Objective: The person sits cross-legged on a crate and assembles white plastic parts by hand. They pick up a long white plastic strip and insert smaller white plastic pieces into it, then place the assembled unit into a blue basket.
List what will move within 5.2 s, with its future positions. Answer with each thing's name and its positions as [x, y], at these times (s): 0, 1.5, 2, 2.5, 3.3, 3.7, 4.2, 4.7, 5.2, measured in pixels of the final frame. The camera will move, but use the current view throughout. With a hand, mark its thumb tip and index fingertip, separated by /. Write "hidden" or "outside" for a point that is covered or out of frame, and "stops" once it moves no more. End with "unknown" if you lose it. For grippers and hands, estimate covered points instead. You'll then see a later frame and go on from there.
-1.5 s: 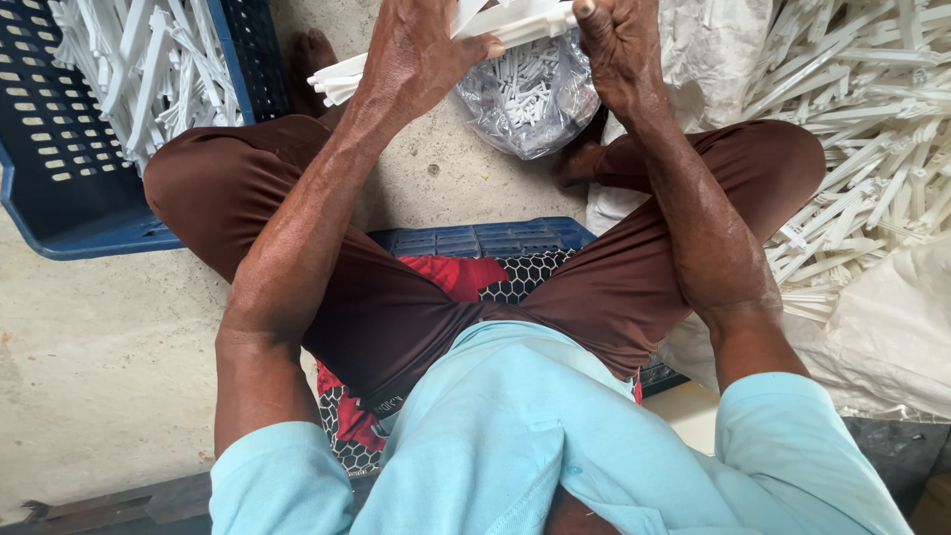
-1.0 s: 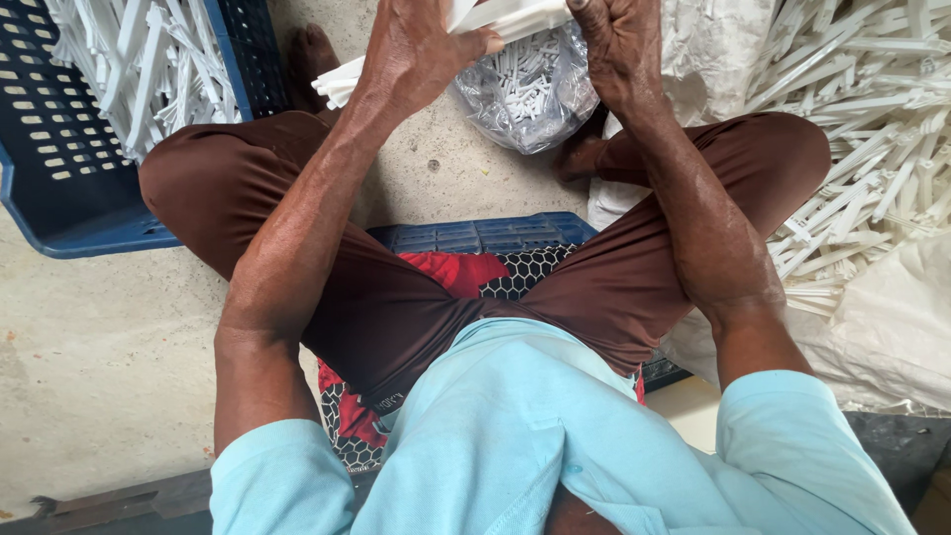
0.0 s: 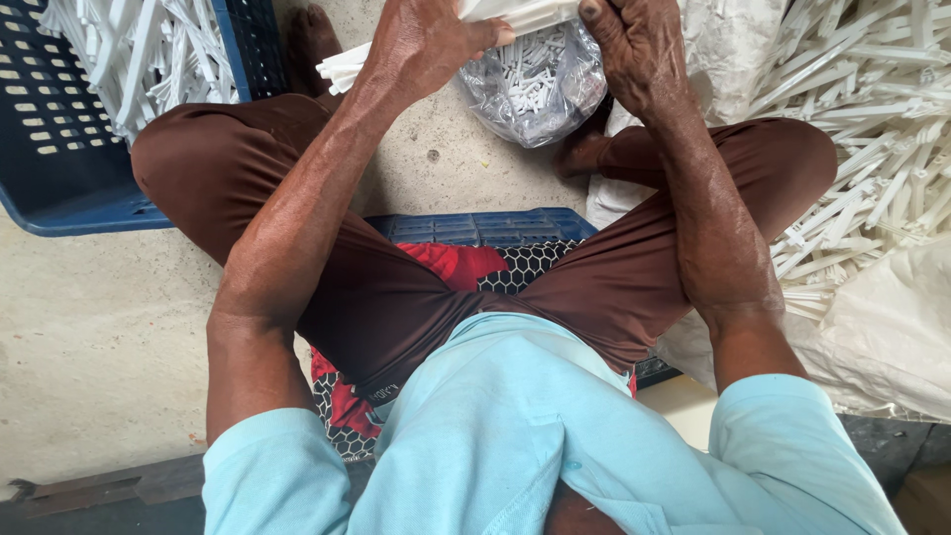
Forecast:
bundle of long white plastic strips: [458, 30] [473, 43] hidden hidden hidden hidden hidden hidden hidden
bundle of long white plastic strips: hidden hidden hidden hidden [455, 39] [461, 7] [468, 12] [470, 16] [471, 20]
handful of small white plastic pieces: hidden hidden [593, 36] [608, 0] [631, 17] [642, 25] [635, 12] [633, 23] [631, 32]
right hand: [596, 15]/[597, 30] outside/[618, 19] outside outside [600, 7]/[596, 8] outside outside outside/[650, 19] [630, 4]/[628, 24]

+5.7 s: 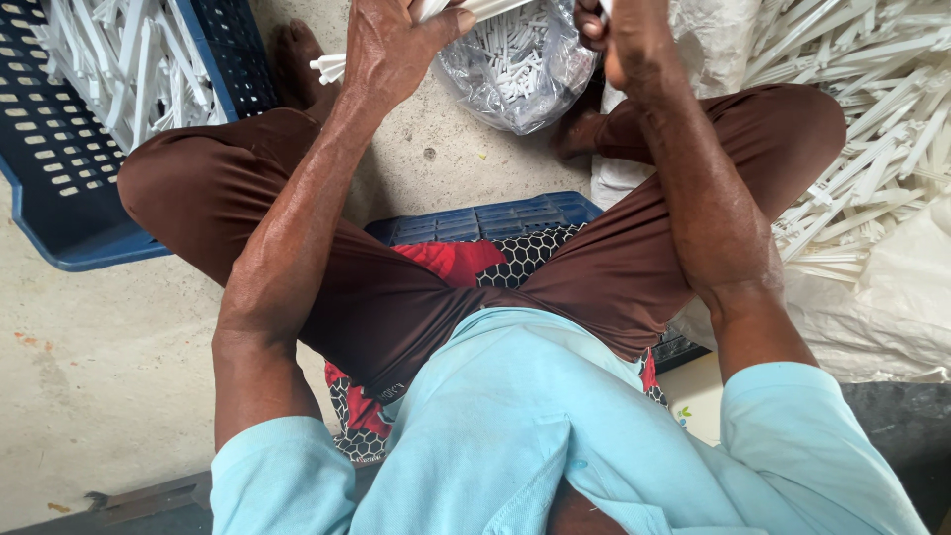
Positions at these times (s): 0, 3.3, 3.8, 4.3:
left hand: [465, 25]/[451, 13] [452, 23]/[442, 1] [460, 29]/outside [452, 29]/outside
right hand: outside [560, 7]/[572, 28] [569, 14]/[561, 6] [558, 10]/[556, 1]

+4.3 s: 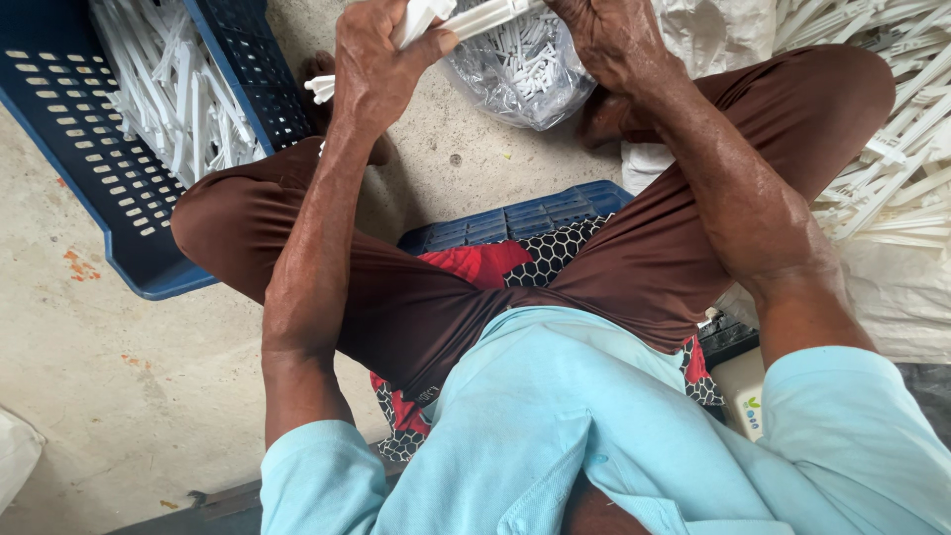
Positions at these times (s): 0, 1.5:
right hand: [552, 5]/outside outside/[583, 10]

